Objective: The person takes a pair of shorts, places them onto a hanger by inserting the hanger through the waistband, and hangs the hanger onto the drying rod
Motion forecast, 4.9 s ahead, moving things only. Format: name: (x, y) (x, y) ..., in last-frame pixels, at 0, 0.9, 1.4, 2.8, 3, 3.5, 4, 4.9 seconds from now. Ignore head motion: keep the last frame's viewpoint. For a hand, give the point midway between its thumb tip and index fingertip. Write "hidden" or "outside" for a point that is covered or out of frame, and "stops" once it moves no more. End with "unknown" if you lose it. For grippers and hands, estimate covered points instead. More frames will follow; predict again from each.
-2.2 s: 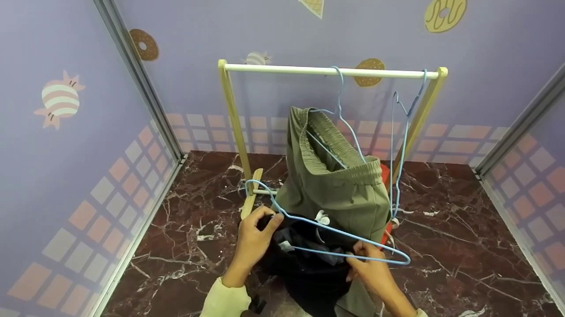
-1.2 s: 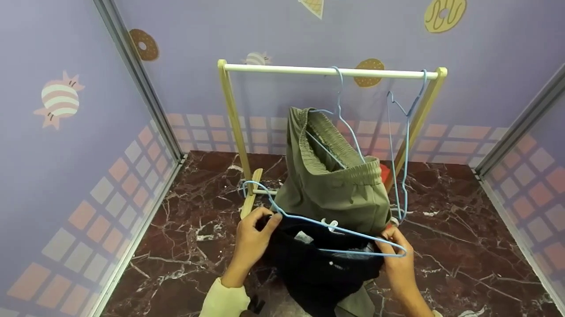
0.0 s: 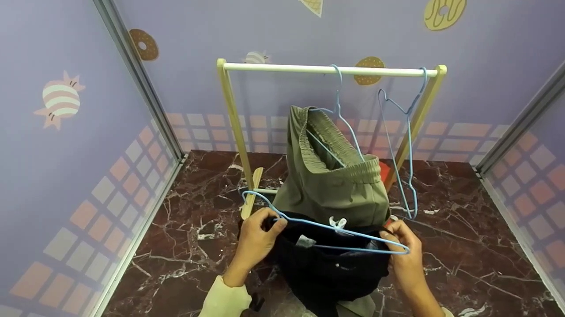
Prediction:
blue wire hanger: (298, 221) (294, 221) (292, 221) (287, 222) (287, 222) (290, 227) (292, 229) (288, 228)
right hand: (381, 230) (382, 231) (383, 231) (389, 234) (389, 234) (387, 233) (372, 232) (351, 244)

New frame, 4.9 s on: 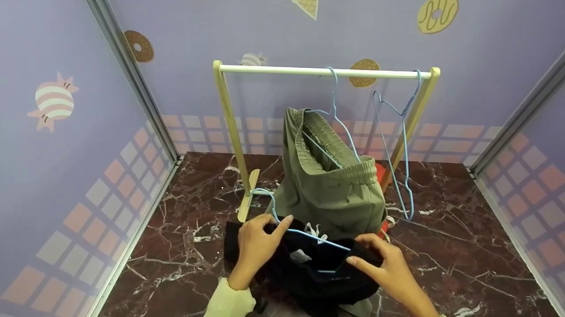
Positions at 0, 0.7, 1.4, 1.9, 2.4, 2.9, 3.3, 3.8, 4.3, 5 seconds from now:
blue wire hanger: (284, 229) (286, 234) (291, 230) (296, 228) (298, 226) (298, 226) (300, 231) (301, 233) (312, 229) (312, 227)
left hand: (278, 223) (280, 227) (286, 227) (281, 228) (276, 225) (277, 227) (283, 230) (286, 232) (276, 227) (274, 220)
right hand: (347, 245) (334, 250) (347, 250) (361, 249) (361, 247) (354, 251) (347, 258) (342, 257) (350, 255) (349, 254)

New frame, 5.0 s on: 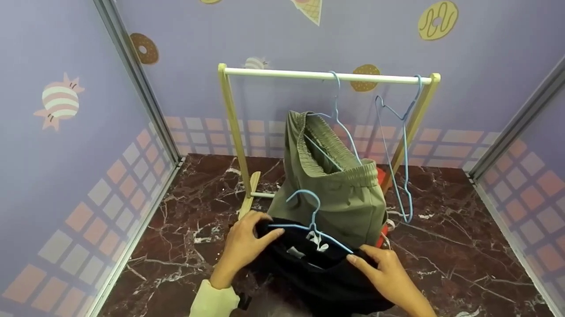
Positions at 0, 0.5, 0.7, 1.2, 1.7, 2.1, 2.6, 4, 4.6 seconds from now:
black shorts: (320, 270) (313, 252) (310, 246) (301, 226) (294, 217) (291, 213) (291, 208) (283, 194) (277, 187)
blue wire hanger: (313, 229) (323, 203) (324, 194) (317, 175) (309, 173) (308, 173) (308, 175) (267, 141) (266, 124)
left hand: (275, 221) (276, 205) (283, 209) (301, 223) (301, 228) (293, 229) (289, 230) (267, 193) (262, 179)
right hand: (350, 256) (345, 242) (342, 238) (322, 222) (304, 221) (296, 221) (292, 222) (332, 230) (374, 230)

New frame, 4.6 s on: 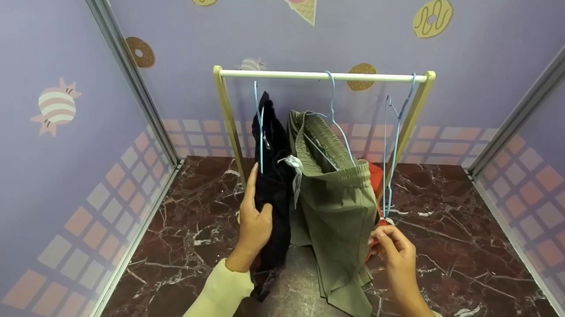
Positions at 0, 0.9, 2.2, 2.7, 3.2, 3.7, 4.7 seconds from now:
blue wire hanger: (261, 125) (262, 112) stops
left hand: (259, 180) (258, 165) (258, 161) (256, 163) (259, 164) (282, 171) (355, 209)

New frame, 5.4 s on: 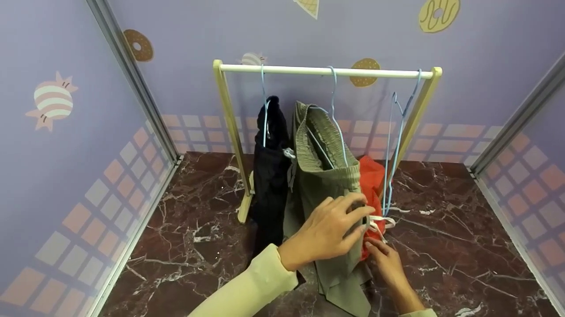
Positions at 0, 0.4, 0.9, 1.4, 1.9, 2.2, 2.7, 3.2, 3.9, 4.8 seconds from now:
olive green shorts: (328, 192) (323, 191) (320, 191) (318, 192) (317, 193) (317, 192) (312, 193) stops
red-orange shorts: (372, 198) (372, 198) (372, 198) (372, 198) (359, 214) (358, 215) (357, 216) (357, 220) (359, 229) (361, 251)
left hand: (367, 214) (353, 212) (334, 207) (316, 199) (310, 195) (317, 199) (326, 207) (334, 213) (344, 221) (343, 230)
right hand: (364, 236) (365, 237) (366, 238) (369, 239) (375, 240) (370, 244) (370, 243) (378, 233) (370, 231) (366, 244)

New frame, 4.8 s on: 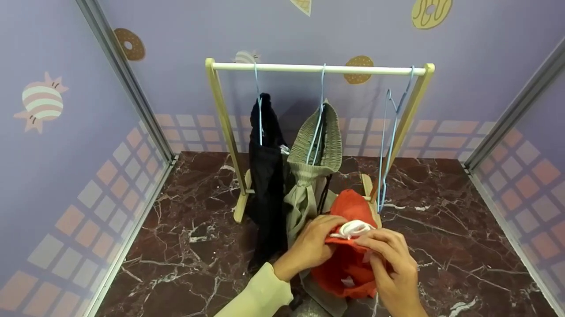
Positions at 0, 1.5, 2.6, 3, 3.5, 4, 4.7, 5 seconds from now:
red-orange shorts: (349, 247) (355, 261) (366, 256) (369, 254) (356, 262) (347, 265) (342, 265) (341, 267)
left hand: (339, 227) (326, 211) (302, 211) (299, 210) (307, 215) (313, 216) stops
right hand: (361, 241) (387, 236) (414, 236) (420, 234) (396, 242) (382, 247) (376, 248) (374, 243)

